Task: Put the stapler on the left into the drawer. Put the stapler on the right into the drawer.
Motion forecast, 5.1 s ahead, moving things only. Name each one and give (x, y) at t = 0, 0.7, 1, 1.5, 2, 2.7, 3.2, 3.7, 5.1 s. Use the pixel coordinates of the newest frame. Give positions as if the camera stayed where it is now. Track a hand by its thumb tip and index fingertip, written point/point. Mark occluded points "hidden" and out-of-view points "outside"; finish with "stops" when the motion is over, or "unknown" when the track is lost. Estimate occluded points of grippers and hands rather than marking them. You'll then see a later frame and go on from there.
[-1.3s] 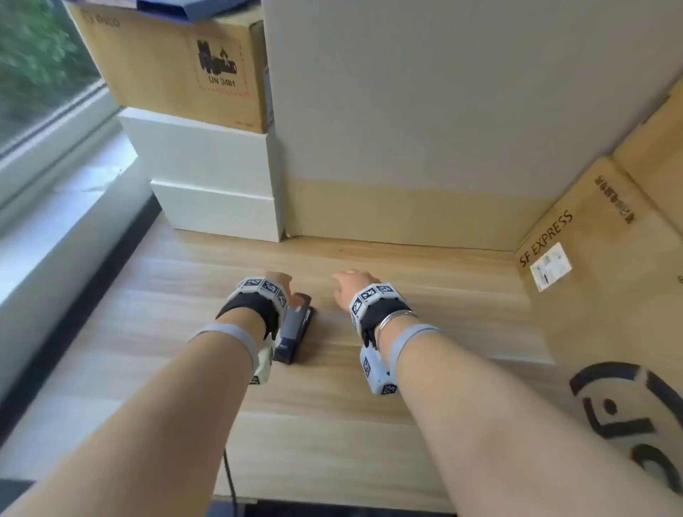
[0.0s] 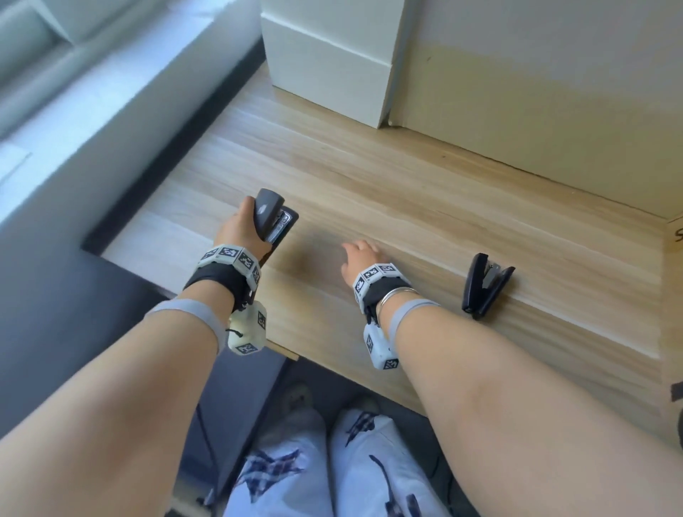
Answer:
gray stapler: (272, 222) (112, 331) (153, 355) (179, 358) (180, 358) hidden hidden hidden hidden
black stapler: (486, 286) (486, 286) (486, 286) (486, 286) (486, 286) (486, 286) (486, 286) (483, 275) (167, 345)
left hand: (264, 241)/(253, 213) (114, 353)/(101, 333) (154, 375)/(146, 357) (173, 378)/(168, 365) (188, 375)/(170, 356) (217, 282)/(220, 281) (348, 258)/(350, 260) (370, 263)/(371, 266) (188, 338)/(182, 319)
right hand: (350, 262)/(345, 244) (256, 275)/(257, 245) (245, 272)/(253, 242) (246, 272)/(254, 242) (244, 273)/(253, 243) (296, 283)/(298, 258) (472, 286)/(491, 268) (447, 288)/(494, 260) (293, 265)/(297, 244)

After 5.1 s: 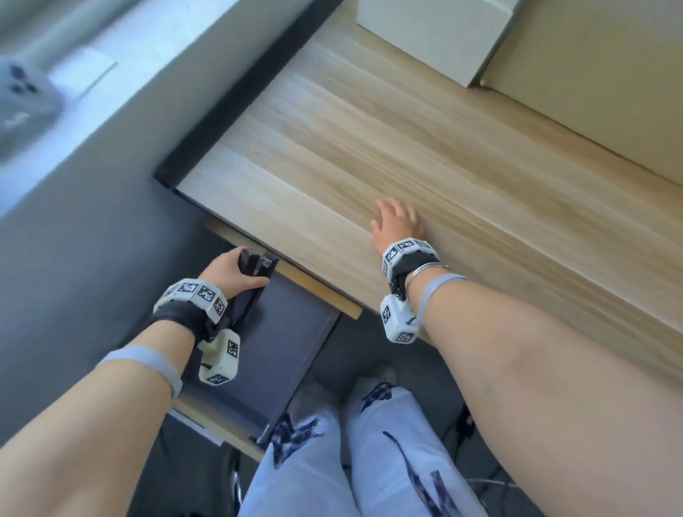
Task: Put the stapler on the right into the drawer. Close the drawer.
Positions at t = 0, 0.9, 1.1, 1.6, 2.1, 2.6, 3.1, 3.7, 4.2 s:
black stapler: (251, 286) (279, 320) (282, 319) (271, 328) (271, 328) (271, 328) (271, 328) hidden hidden
dark gray drawer with wooden front: (261, 346) (261, 346) (261, 346) (261, 346) (261, 346) (249, 335) (268, 304) (281, 277) (275, 278)
left hand: (267, 282)/(258, 262) (277, 334)/(270, 317) (281, 332)/(271, 315) (249, 334)/(236, 328) (178, 391)/(162, 408) (204, 413)/(198, 416) (255, 325)/(234, 340) (295, 274)/(274, 280) (297, 278)/(281, 282)

